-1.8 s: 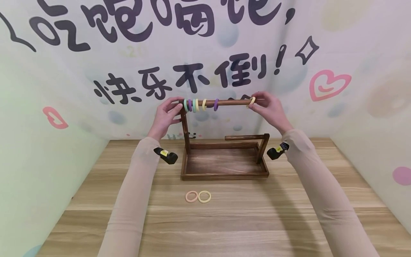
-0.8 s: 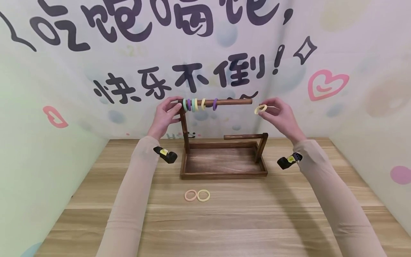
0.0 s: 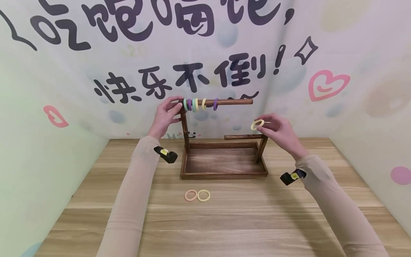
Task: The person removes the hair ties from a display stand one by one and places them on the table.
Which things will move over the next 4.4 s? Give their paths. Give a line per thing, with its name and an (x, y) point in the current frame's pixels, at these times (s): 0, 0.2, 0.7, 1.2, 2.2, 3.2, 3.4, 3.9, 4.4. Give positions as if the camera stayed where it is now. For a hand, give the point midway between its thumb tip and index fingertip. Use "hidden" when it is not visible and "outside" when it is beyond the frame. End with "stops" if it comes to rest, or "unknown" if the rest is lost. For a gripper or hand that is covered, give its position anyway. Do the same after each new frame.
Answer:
pale yellow hair tie: (258, 124) (255, 127) (250, 138) (249, 149) (239, 170) (218, 191) (215, 192) stops
right hand: (256, 124) (254, 127) (249, 138) (248, 149) (238, 170) (217, 190) stops

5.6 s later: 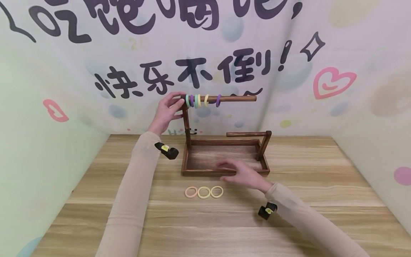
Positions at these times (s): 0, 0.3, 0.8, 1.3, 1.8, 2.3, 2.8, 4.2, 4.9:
purple hair tie: (218, 101) (218, 101) (218, 101) (218, 101) (218, 101) (218, 101) (219, 100) (225, 98) (238, 97)
right hand: (217, 172) (220, 162) (228, 138) (229, 117) (226, 103) (222, 98) (218, 98) (223, 96) (234, 97)

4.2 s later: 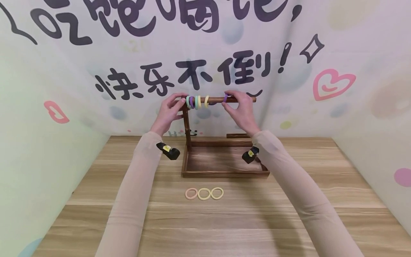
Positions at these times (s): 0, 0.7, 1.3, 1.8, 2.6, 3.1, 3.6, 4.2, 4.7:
purple hair tie: (225, 99) (238, 99) (247, 98) (255, 98) (263, 103) (266, 109) (265, 116) (262, 130) (258, 145)
right hand: (223, 98) (234, 98) (244, 98) (251, 98) (262, 100) (265, 107) (265, 116) (262, 129) (258, 145)

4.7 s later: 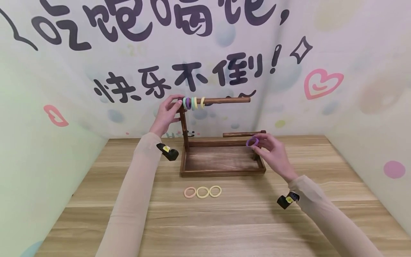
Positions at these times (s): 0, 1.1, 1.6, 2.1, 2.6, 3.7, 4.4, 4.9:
purple hair tie: (252, 142) (236, 164) (229, 177) (228, 185) (226, 188) (227, 192) stops
right hand: (253, 142) (237, 163) (229, 178) (228, 184) (226, 188) (228, 174) (228, 150) (225, 134)

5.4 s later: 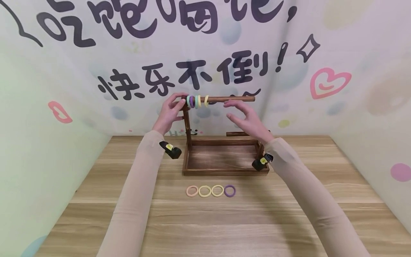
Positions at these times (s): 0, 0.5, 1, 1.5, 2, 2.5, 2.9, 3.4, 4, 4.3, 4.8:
pale yellow hair tie: (206, 101) (206, 101) (206, 101) (206, 100) (207, 99) (215, 98) (225, 98) (244, 97) (253, 97) (258, 101) (260, 113)
right hand: (225, 110) (215, 97) (207, 92) (205, 97) (205, 98) (213, 96) (223, 97) (240, 96) (254, 97) (259, 99) (261, 112)

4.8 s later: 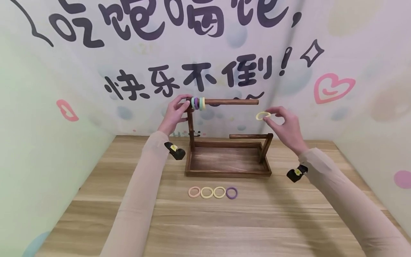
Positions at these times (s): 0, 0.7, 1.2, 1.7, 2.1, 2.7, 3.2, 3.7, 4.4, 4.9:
pale yellow hair tie: (263, 116) (259, 148) (250, 169) (248, 187) (244, 192) stops
right hand: (264, 115) (260, 147) (251, 169) (248, 186) (246, 192) (247, 180) (237, 147) (220, 116) (205, 102) (202, 103)

